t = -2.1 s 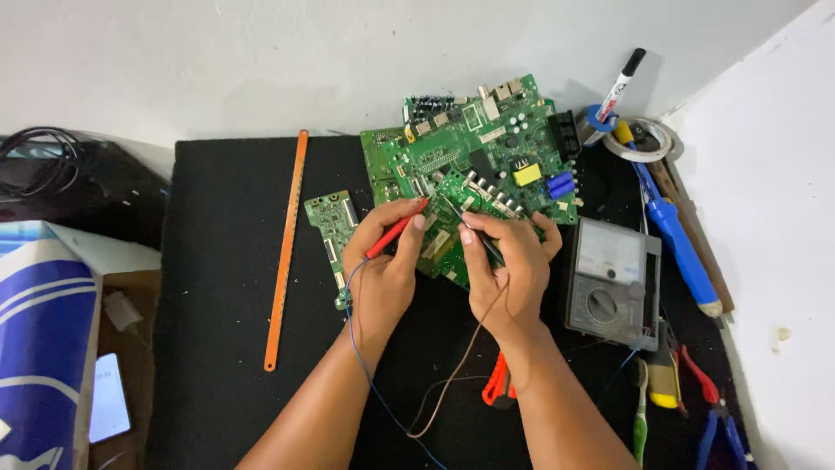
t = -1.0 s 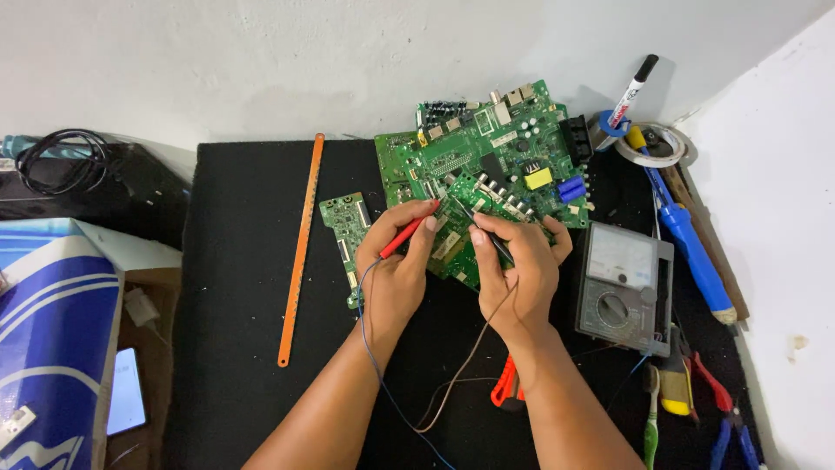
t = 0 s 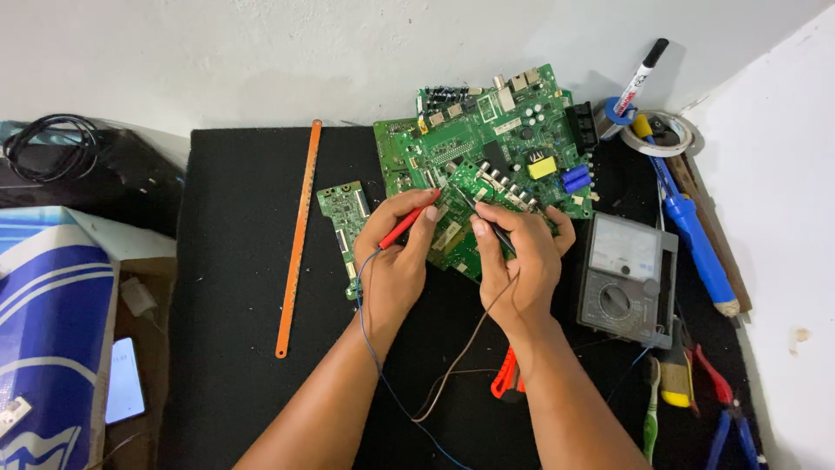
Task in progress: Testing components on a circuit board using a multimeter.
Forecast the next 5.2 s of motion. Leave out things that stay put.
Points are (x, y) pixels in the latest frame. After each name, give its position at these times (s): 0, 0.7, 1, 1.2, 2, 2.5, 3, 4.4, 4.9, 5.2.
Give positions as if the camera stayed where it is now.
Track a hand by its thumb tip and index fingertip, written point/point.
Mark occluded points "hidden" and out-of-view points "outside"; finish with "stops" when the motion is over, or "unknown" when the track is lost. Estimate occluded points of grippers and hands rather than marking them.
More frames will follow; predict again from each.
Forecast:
black multimeter probe: (494, 226) (490, 226) (494, 229) (494, 230) (541, 244) (536, 233) (523, 237) (520, 249) stops
right hand: (476, 216)/(477, 202) (470, 218)/(473, 202) (471, 222)/(474, 208) (474, 221)/(474, 206) (525, 230)/(523, 220) (528, 230)/(519, 220) (513, 233)/(511, 225) (506, 242)/(504, 236) stops

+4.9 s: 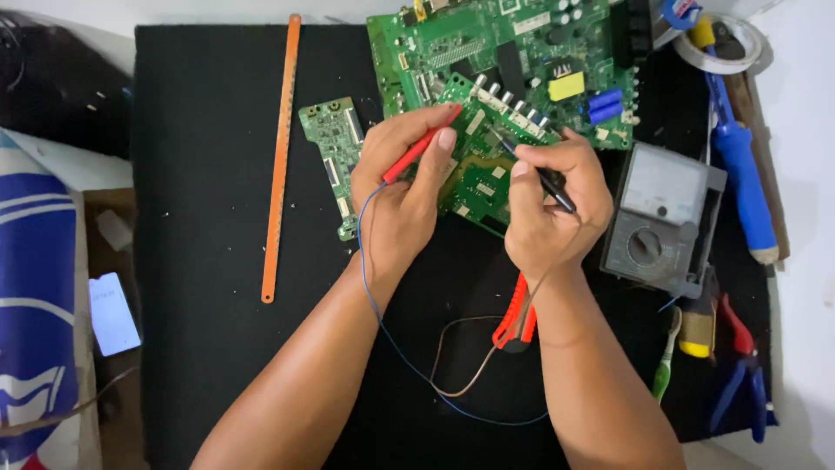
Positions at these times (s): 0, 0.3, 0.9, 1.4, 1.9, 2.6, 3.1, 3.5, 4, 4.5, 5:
black multimeter probe: (541, 176) (540, 173) (537, 178) (537, 174) (548, 170) (540, 151) (526, 145) (525, 145) (523, 143) (566, 146) (563, 160)
left hand: (452, 140)/(449, 116) (449, 140)/(448, 114) (449, 140)/(446, 117) (447, 137)/(447, 115) (442, 142)/(441, 121) (455, 155)/(452, 139) (455, 154)/(449, 139) (457, 153)/(453, 139) (451, 151)/(446, 140) stops
right hand: (523, 166)/(524, 160) (521, 164)/(523, 162) (520, 172)/(520, 168) (514, 167)/(518, 160) (528, 171)/(542, 151) (527, 154)/(536, 137) (514, 154)/(518, 133) (514, 154)/(520, 130) (505, 155)/(515, 126) (560, 152)/(566, 128) (550, 158)/(555, 144)

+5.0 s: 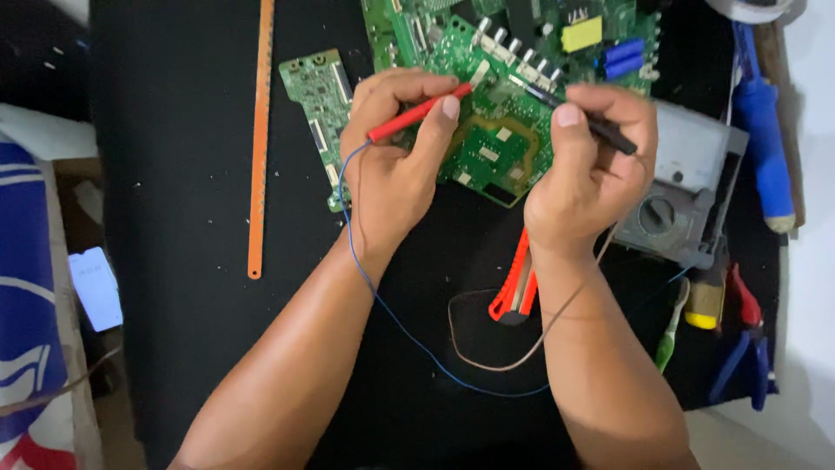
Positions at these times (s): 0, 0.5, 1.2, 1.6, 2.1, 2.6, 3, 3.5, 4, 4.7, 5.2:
red multimeter probe: (417, 114) (422, 113) (427, 102) (431, 104) (431, 105) (427, 97) (428, 96) (418, 102) (428, 108) stops
black multimeter probe: (584, 119) (586, 115) (564, 105) (560, 101) (564, 107) (563, 97) (565, 107) (556, 109) (549, 113) (549, 110) (577, 112)
left hand: (453, 107)/(446, 89) (459, 106)/(453, 90) (459, 103)/(458, 73) (461, 102)/(463, 73) (461, 101)/(460, 76) (457, 94)/(457, 68) (455, 95)/(457, 65) (442, 99)/(443, 72) (458, 104)/(458, 79) (461, 102)/(463, 73) (462, 104)/(468, 79)
right hand: (569, 116)/(576, 100) (574, 113)/(577, 92) (551, 108)/(558, 88) (544, 105)/(550, 85) (545, 108)/(554, 84) (542, 102)/(547, 78) (546, 106)/(552, 88) (536, 109)/(541, 88) (534, 113)/(537, 96) (530, 112)/(535, 92) (563, 109)/(567, 90)

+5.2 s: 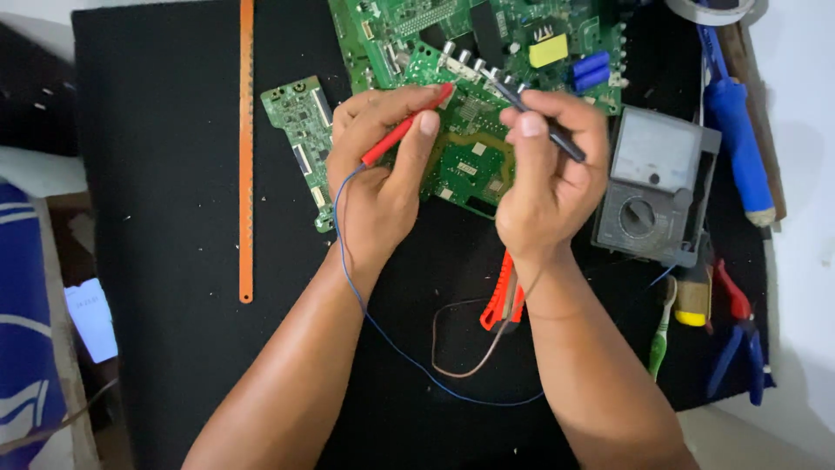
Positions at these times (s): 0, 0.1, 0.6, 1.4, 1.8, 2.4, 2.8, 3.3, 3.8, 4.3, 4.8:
black multimeter probe: (543, 123) (546, 123) (536, 124) (535, 126) (535, 132) (533, 127) (546, 127) (528, 114) (523, 121) stops
left hand: (434, 121)/(438, 97) (441, 126)/(441, 105) (443, 131)/(445, 106) (446, 126)/(446, 99) (453, 136)/(449, 105) (450, 132)/(450, 99) (423, 130)/(423, 110) (432, 119)/(431, 92) (431, 127)/(433, 102) stops
right hand: (529, 120)/(532, 103) (535, 121)/(537, 103) (511, 121)/(522, 106) (512, 123)/(521, 110) (512, 129)/(522, 115) (510, 125)/(521, 110) (532, 120)/(532, 106) (513, 113)/(516, 95) (508, 124)/(510, 104) stops

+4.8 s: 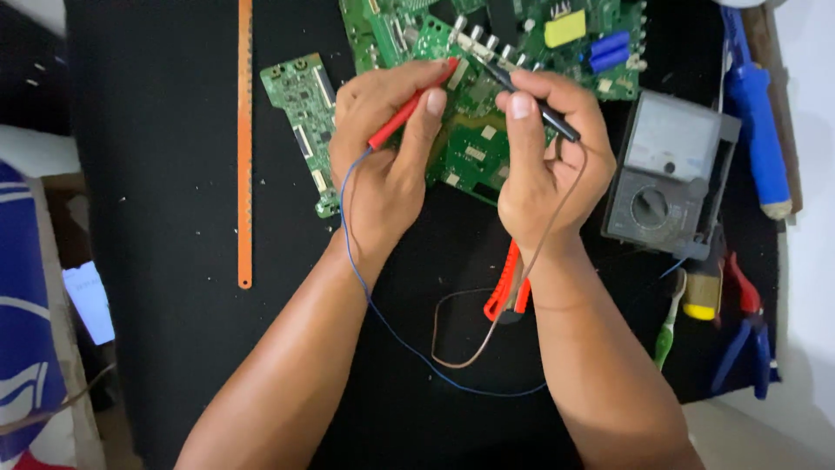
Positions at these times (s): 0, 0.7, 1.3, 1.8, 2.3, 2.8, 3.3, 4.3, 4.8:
red multimeter probe: (410, 107) (388, 100) (369, 88) (361, 82) (371, 96) (361, 99) (372, 110) (398, 122) hidden
black multimeter probe: (535, 102) (530, 98) hidden hidden (527, 93) (551, 91) (552, 83) (519, 108) hidden
green circuit board with a row of metal jacks: (476, 116) (476, 116) (476, 116) (476, 116) (476, 116) (476, 116) (476, 116) (450, 118) (461, 145)
left hand: (445, 101)/(447, 74) (414, 88)/(415, 63) (400, 74)/(393, 44) (382, 86)/(400, 66) (393, 89)/(397, 58) (387, 89)/(384, 68) (402, 95)/(400, 72) (434, 112)/(432, 86) (420, 141)/(418, 145)
right hand: (517, 103)/(522, 83) (515, 102)/(519, 79) (488, 74)/(492, 47) (488, 91)/(459, 45) (513, 92)/(513, 56) (544, 95)/(547, 59) (545, 85)/(549, 57) (502, 103)/(506, 83) unknown

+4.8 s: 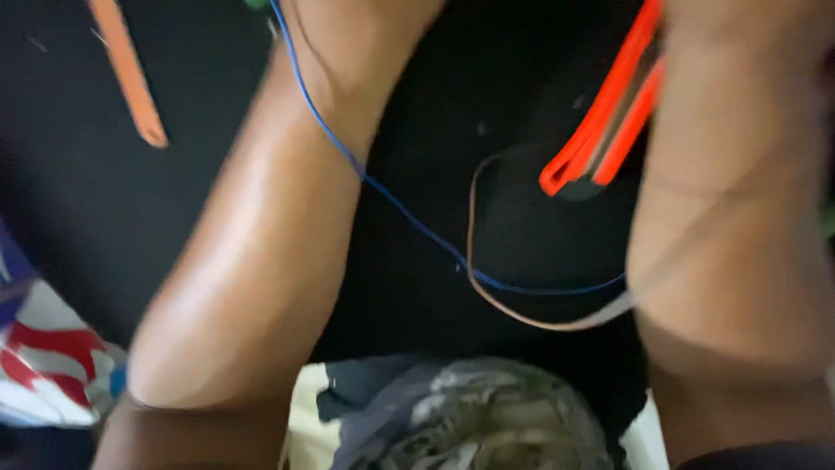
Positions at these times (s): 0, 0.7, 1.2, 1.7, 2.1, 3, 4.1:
green circuit board with a row of metal jacks: outside (529, 65) outside outside outside outside outside
left hand: outside (458, 28)/(453, 52) outside outside outside outside outside

